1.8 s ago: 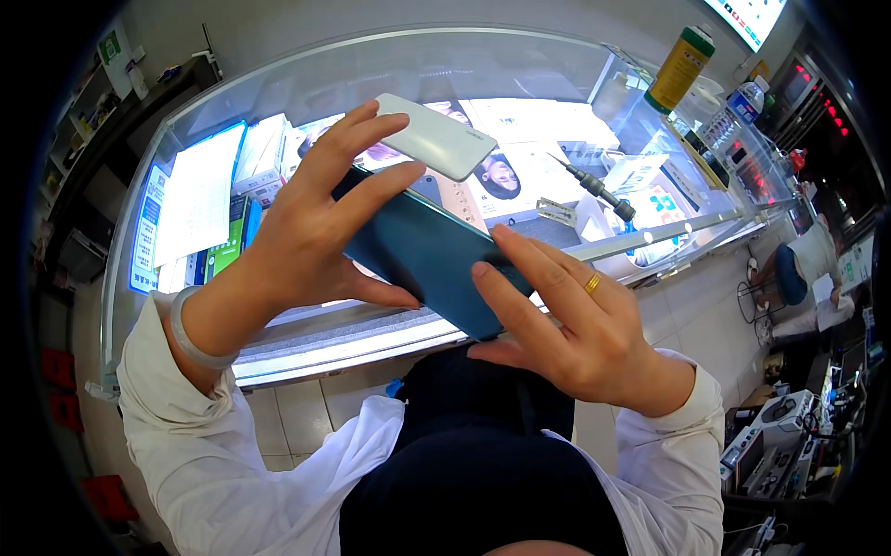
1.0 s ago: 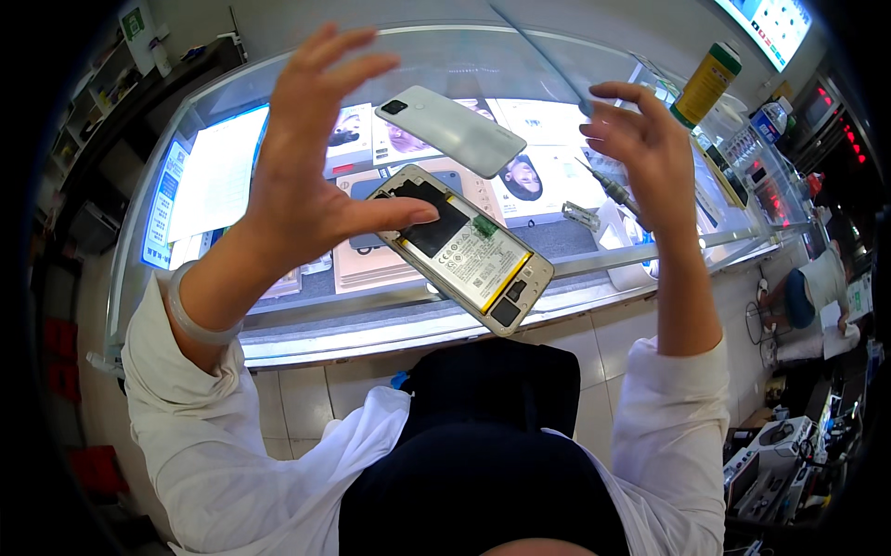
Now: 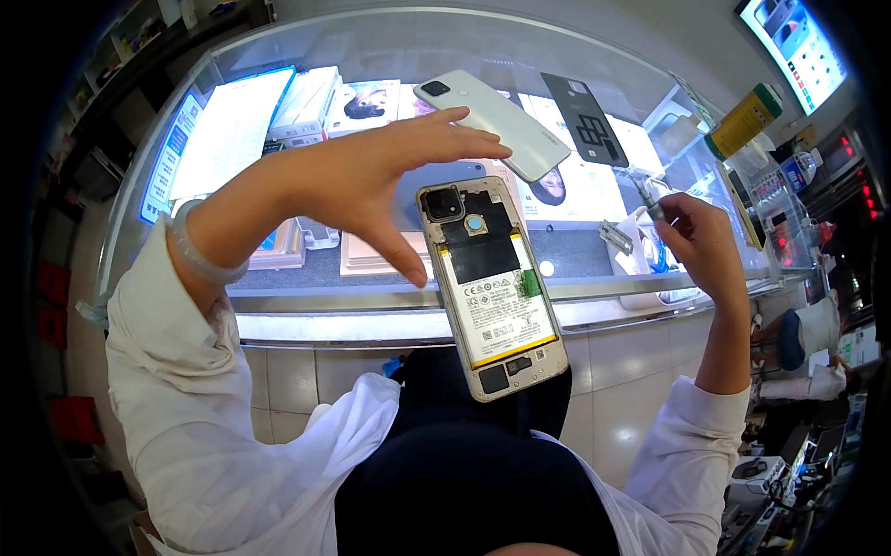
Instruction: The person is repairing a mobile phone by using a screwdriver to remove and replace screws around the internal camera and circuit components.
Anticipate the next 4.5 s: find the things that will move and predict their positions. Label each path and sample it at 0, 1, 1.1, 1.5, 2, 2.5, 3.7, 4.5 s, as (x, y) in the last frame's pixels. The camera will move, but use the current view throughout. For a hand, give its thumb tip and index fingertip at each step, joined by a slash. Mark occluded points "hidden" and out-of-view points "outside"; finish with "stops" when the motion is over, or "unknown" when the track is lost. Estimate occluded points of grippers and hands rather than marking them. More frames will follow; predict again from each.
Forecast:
opened phone with exposed battery: (491, 285) (498, 299) (500, 300) (506, 299) (503, 297) (492, 268) (501, 269) (518, 270)
gray precision screwdriver: (653, 207) (482, 86) (477, 94) (456, 97) (460, 101) (523, 108) (617, 73) (497, 82)
white smartphone: (494, 124) (494, 124) (494, 124) (494, 124) (494, 124) (485, 124) (567, 102) (567, 102)
left hand: (414, 283)/(500, 171) (465, 388)/(485, 302) (457, 376)/(488, 302) (459, 366)/(493, 297) (464, 399)/(495, 299) (468, 397)/(486, 264) (460, 382)/(499, 262) (457, 376)/(505, 286)
right hand: (658, 228)/(660, 209) (489, 150)/(484, 96) (484, 149)/(497, 67) (469, 155)/(499, 47) (470, 157)/(498, 45) (493, 156)/(520, 96) (602, 52)/(585, 52) (499, 119)/(540, 34)

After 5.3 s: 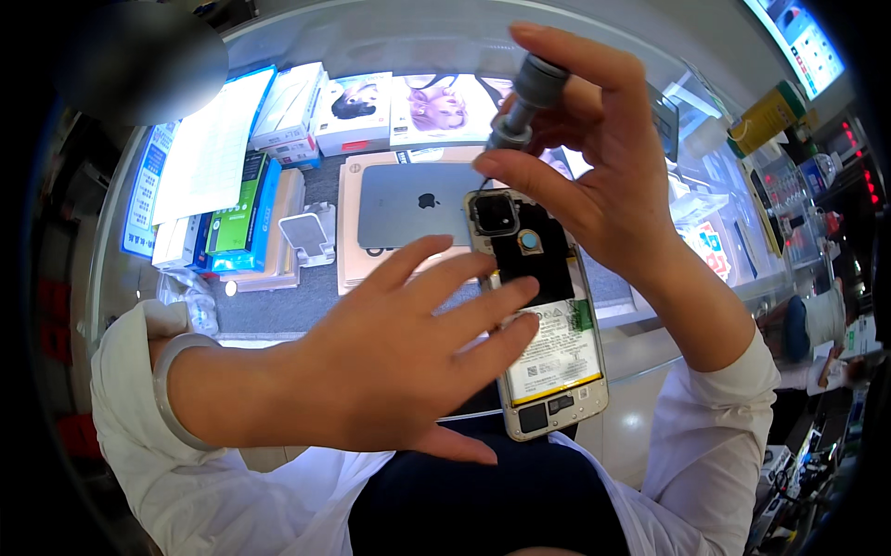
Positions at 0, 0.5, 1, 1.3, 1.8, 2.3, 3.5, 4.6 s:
gray precision screwdriver: (519, 117) (497, 99) (462, 112) (493, 106) (518, 106) (538, 130) (524, 121) (521, 108)
metal razor blade: (648, 267) (648, 267) (678, 220) (716, 198) stops
left hand: (479, 438)/(527, 327) (482, 247)/(517, 148) (456, 278)/(506, 161) (466, 270)/(515, 159) (437, 244)/(493, 168) (434, 347)/(493, 253) (432, 340)/(485, 250) (433, 336)/(491, 247)
right hand: (491, 159)/(518, 33) (572, 152)/(562, 36) (677, 230)/(694, 181) (692, 200)/(708, 143) (496, 137)/(498, 44) (508, 185)/(544, 38) (502, 176)/(522, 29) (513, 168)/(532, 20)

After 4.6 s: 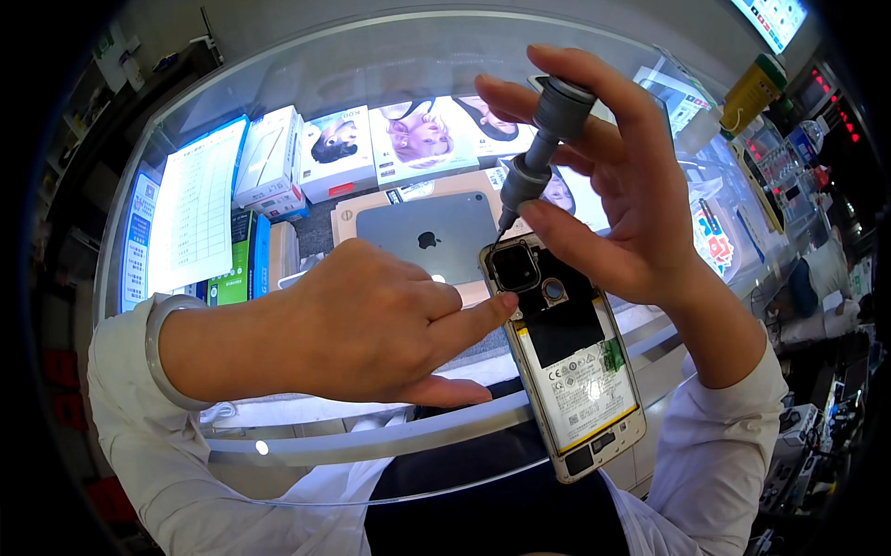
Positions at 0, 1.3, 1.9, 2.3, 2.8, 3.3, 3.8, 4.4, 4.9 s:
gray precision screwdriver: (536, 157) (559, 143) (545, 152) (544, 167) (532, 171) (504, 172) (531, 164) (557, 157) (555, 206)
left hand: (467, 395)/(513, 299) (464, 357)/(509, 287) (459, 267)/(484, 246) (458, 271)/(486, 246) (454, 274)/(482, 252) (432, 265)/(444, 244) (459, 267)/(474, 255) (465, 263)/(489, 242) (455, 300)/(468, 293)
right hand: (530, 219)/(540, 53) (527, 206)/(587, 33) (522, 211)/(560, 45) (528, 219)/(557, 50) (547, 210)/(537, 62) (475, 247)/(494, 89) (516, 226)/(528, 62) (542, 235)/(561, 61) (536, 261)/(567, 74)

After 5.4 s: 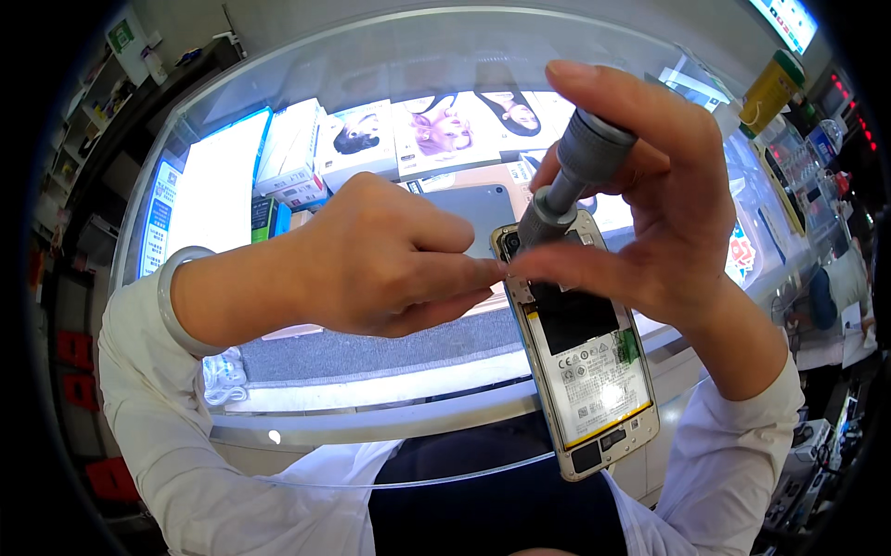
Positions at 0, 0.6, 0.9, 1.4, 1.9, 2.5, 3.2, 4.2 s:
gray precision screwdriver: (562, 190) (558, 191) (557, 198) (553, 217) (559, 191) (551, 185) (555, 188) (568, 200)
right hand: (527, 268)/(563, 75) (510, 258)/(542, 86) (513, 265)/(529, 103) (531, 273)/(537, 75) (538, 261)/(546, 61) (555, 246)/(537, 70) (553, 235)/(549, 47) (554, 255)/(559, 64)

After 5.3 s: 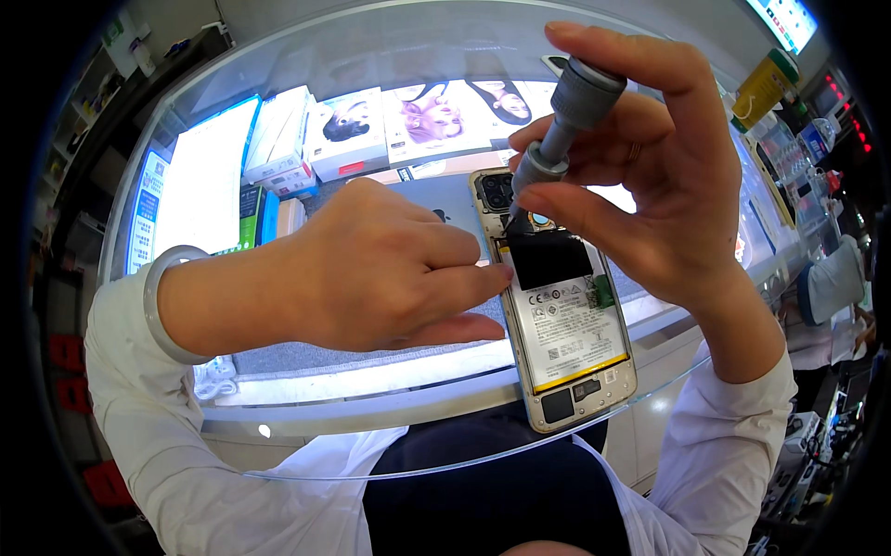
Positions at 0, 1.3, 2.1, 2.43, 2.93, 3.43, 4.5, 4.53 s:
gray precision screwdriver: (554, 145) (562, 144) (562, 148) (566, 141) (588, 116) (576, 98) (553, 93) (559, 92)
left hand: (477, 329)/(496, 283) (472, 318)/(499, 285) (468, 315)/(499, 282) (461, 311)/(502, 281) (466, 314)/(499, 278) (467, 311)/(490, 264) unknown
right hand: (527, 210)/(564, 28) (564, 193)/(575, 31) (560, 195)/(573, 25) (559, 195)/(579, 23) (560, 165)/(610, 9) (568, 130)/(602, 17) (535, 141)/(555, 13) (542, 138)/(563, 15)

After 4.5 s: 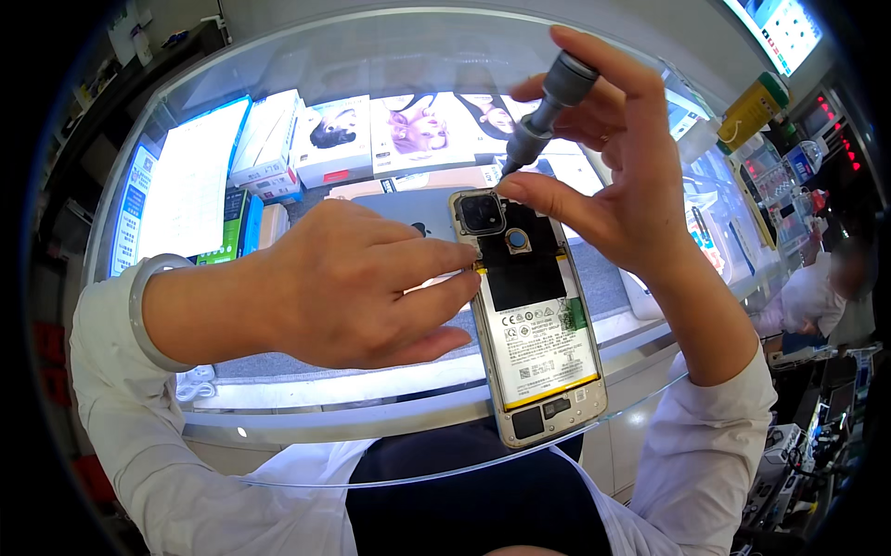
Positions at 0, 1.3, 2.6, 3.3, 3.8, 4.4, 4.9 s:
opened phone with exposed battery: (529, 314) (531, 315) (504, 267) (504, 267) (532, 314) stops
gray precision screwdriver: (540, 118) (541, 111) (564, 109) (552, 117) (569, 120) (558, 124) (555, 124)
left hand: (441, 325)/(465, 284) (446, 329)/(468, 286) (437, 414)/(516, 391) (435, 286)/(464, 269) (421, 253)/(476, 218) (422, 261)/(470, 232) (424, 260)/(470, 234)
right hand: (521, 161)/(550, 41) (537, 148)/(561, 36) (541, 153)/(572, 33) (534, 162)/(576, 42) (542, 162)/(584, 43) (519, 167)/(574, 38) (503, 174)/(565, 37)

